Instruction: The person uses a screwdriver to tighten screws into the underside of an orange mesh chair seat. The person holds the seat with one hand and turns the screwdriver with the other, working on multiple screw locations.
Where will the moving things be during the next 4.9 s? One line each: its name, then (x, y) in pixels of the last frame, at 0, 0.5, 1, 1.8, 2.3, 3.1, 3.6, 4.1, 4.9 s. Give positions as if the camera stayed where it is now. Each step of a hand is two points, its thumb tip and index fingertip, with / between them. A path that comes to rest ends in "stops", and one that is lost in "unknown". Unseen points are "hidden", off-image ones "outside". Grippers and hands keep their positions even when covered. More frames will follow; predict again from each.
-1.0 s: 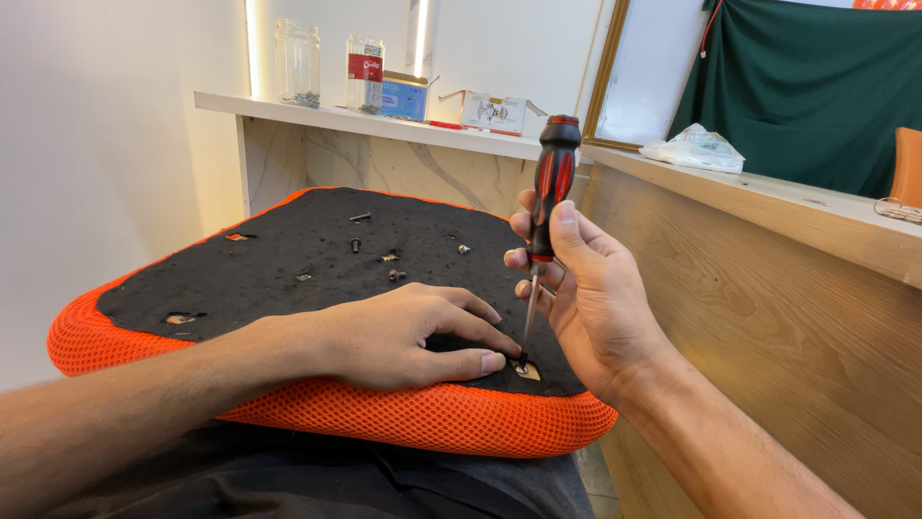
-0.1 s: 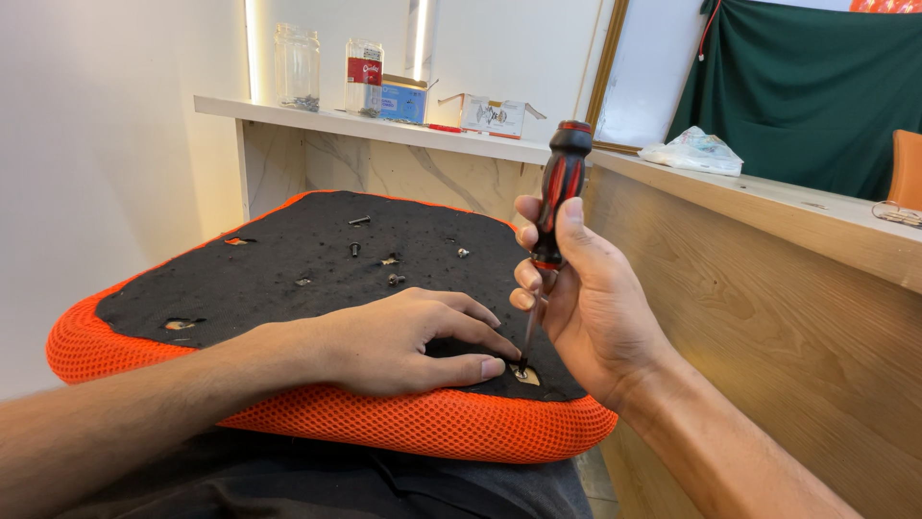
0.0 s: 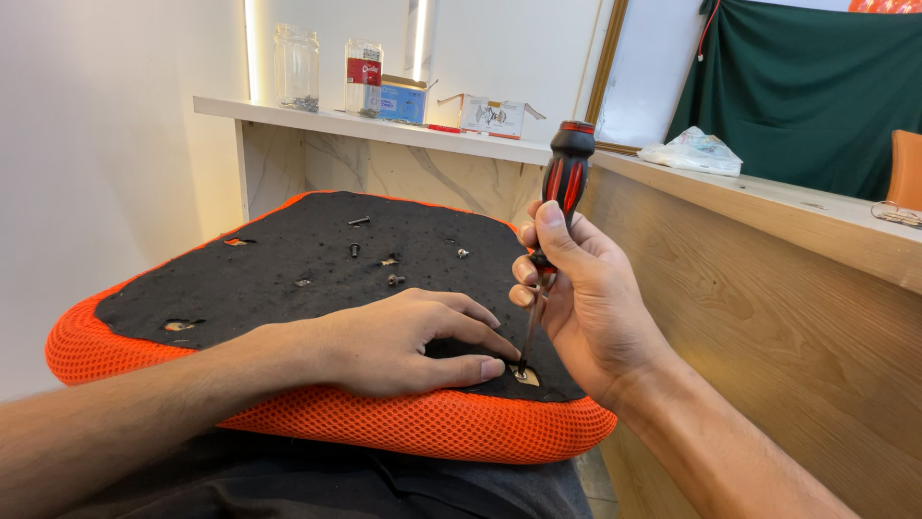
right hand: (556, 202)/(530, 224) (568, 199)/(540, 207) (574, 209)/(542, 213) (552, 204)/(522, 230) (560, 199)/(529, 224) (585, 208)/(530, 217) (588, 207)/(522, 212) (598, 203)/(536, 212) (561, 206)/(531, 215)

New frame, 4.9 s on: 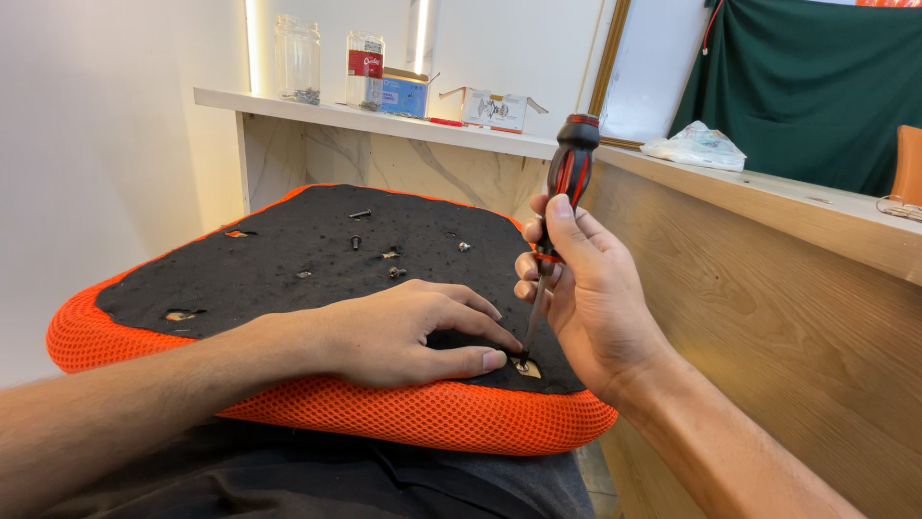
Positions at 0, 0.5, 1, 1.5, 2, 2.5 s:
right hand: (564, 199)/(534, 208) (585, 217)/(541, 205) (541, 210)/(529, 217) (556, 201)/(526, 229) (565, 222)/(531, 205) (590, 199)/(537, 211)

